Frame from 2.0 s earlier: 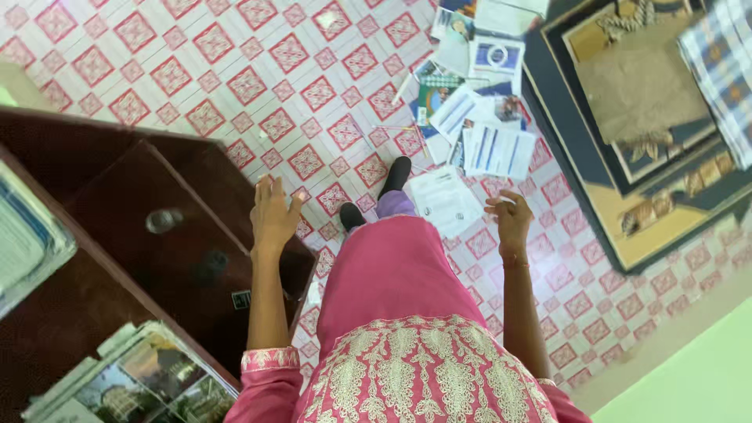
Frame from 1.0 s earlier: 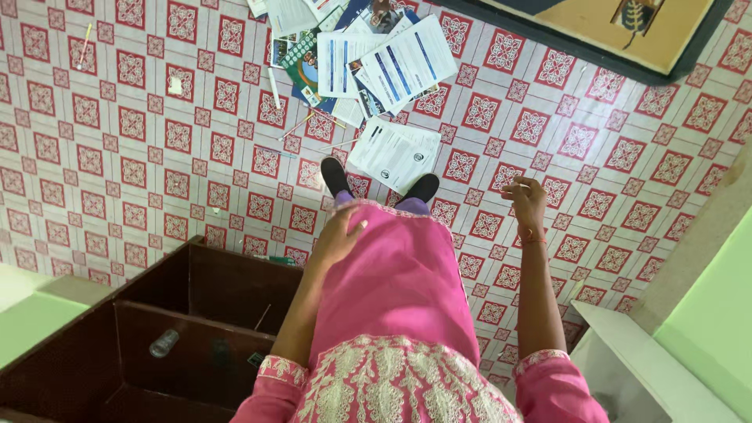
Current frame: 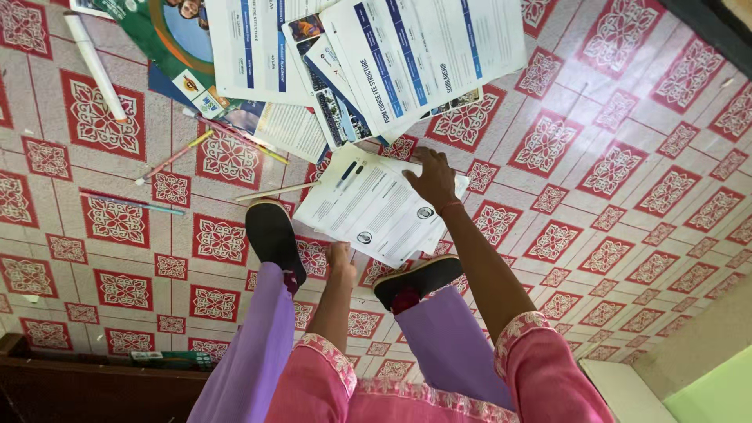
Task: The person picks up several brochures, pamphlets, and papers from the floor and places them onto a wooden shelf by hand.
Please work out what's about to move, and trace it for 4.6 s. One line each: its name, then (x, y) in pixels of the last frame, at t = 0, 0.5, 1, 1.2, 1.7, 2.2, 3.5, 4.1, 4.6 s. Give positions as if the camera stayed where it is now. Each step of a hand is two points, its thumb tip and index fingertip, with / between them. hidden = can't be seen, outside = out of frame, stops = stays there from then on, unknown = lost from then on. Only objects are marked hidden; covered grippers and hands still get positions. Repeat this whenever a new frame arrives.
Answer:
white printed papers with round emblems: (378, 206) (420, 233) outside hidden hidden hidden hidden outside outside
left hand: (352, 229)/(352, 233) (383, 248)/(376, 232) outside unknown
right hand: (406, 173)/(416, 154) (456, 261)/(466, 239) outside unknown

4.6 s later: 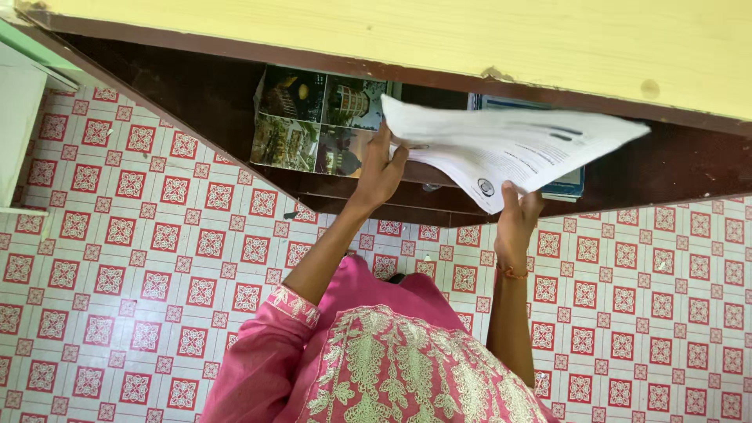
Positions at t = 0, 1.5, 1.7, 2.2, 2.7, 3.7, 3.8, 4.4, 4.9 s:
white printed papers with round emblems: (499, 147) (457, 210) (464, 201) (522, 162) (517, 152) (521, 160) (520, 159) (522, 139) (522, 139)
left hand: (403, 146)/(405, 126) (405, 216)/(407, 201) (420, 203)/(423, 189) (485, 148)/(480, 129) (482, 141)/(459, 118) (476, 148)/(457, 124) (473, 147)/(458, 125) (446, 251)/(460, 214) (362, 293)/(362, 288)
right hand: (508, 185)/(506, 180) (491, 268)/(504, 258) (501, 269)/(510, 256) (580, 196)/(581, 184) (566, 181)/(573, 166) (568, 215)/(581, 188) (569, 223)/(580, 201) (460, 323)/(472, 324) outside

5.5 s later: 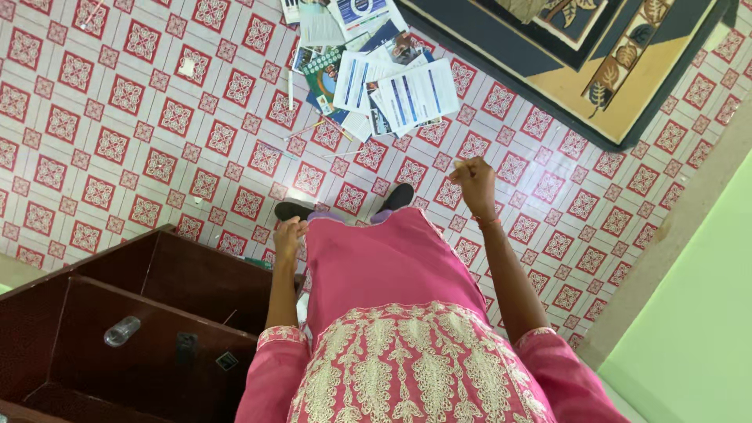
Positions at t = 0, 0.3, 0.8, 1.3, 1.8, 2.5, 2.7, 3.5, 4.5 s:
white 'Related Program' sheet with blue bars: (418, 95) (418, 95) (418, 95) (418, 95) (419, 93) (435, 93) (440, 83) (415, 103) (154, 373)
left hand: (295, 221)/(300, 215) (343, 180)/(345, 177) (382, 125)/(380, 126) (386, 104)/(382, 105) (390, 108)/(382, 107) (410, 107)/(407, 110) (401, 95)/(400, 97) (337, 139)/(349, 121) (217, 360)/(214, 344)
right hand: (458, 162)/(459, 167) (518, 154)/(510, 165) (503, 163)/(507, 163) (465, 88)/(465, 92) (456, 89)/(460, 88) (461, 100)/(459, 99) (482, 87)/(479, 84) (501, 16)/(491, 15) (139, 235)/(129, 239)

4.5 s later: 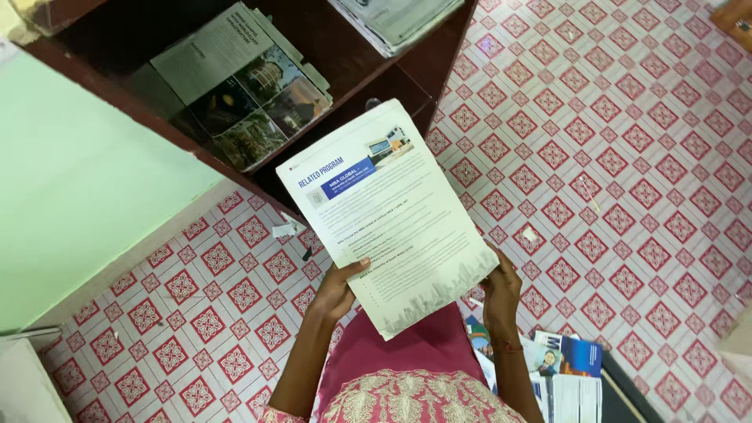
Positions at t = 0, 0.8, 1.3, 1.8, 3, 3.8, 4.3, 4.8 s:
white 'Related Program' sheet with blue bars: (388, 217) (440, 62) outside outside outside outside hidden hidden
left hand: (368, 260)/(369, 241) (431, 122)/(417, 115) (405, 71)/(390, 63) (415, 82)/(404, 72) (384, 43)/(368, 31) (400, 211)/(389, 226) (488, 330)/(497, 343) (505, 288)/(516, 282)
right hand: (491, 262)/(486, 243) (517, 108)/(512, 106) (493, 32)/(488, 32) (491, 24)/(489, 19) (456, 19)/outside (411, 95)/(394, 94) (358, 235)/(345, 241) (391, 412)/(387, 421)

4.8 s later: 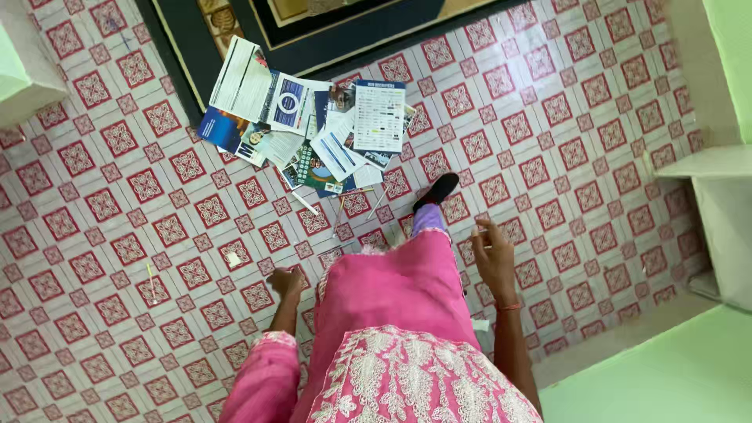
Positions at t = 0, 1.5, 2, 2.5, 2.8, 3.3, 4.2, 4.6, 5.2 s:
blue 'Our Recruiters' logo brochure: (380, 116) (380, 110) (390, 84) (392, 18) outside (418, 98) (351, 372) outside outside
left hand: (300, 268)/(285, 268) (363, 111)/(354, 115) (380, 104)/(381, 107) (369, 16)/(372, 15) (395, 56)/(372, 49) (419, 151)/(403, 151) (384, 364)/(379, 337) outside outside
right hand: (475, 232)/(479, 219) (403, 120)/(403, 119) (386, 100)/(388, 100) outside outside (458, 38)/(444, 33) (438, 369)/(422, 380) outside outside

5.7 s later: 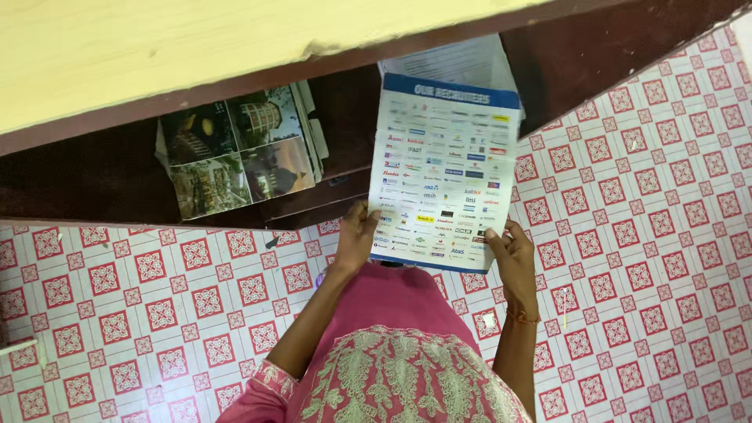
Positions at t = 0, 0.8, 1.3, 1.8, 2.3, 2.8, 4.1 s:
blue 'Our Recruiters' logo brochure: (444, 173) (453, 136) (462, 111) (459, 97) (437, 95) (432, 99) (456, 82)
left hand: (379, 213)/(382, 207) (410, 211)/(382, 171) (440, 199)/(411, 157) (429, 186)/(406, 159) (405, 185)/(388, 158) (413, 189)/(391, 165) (419, 176)/(391, 155)
right hand: (487, 233)/(486, 222) (513, 215)/(516, 205) (531, 165)/(536, 158) (519, 162)/(519, 150) (500, 157)/(502, 132) (496, 162)/(499, 135) (497, 160)/(511, 131)

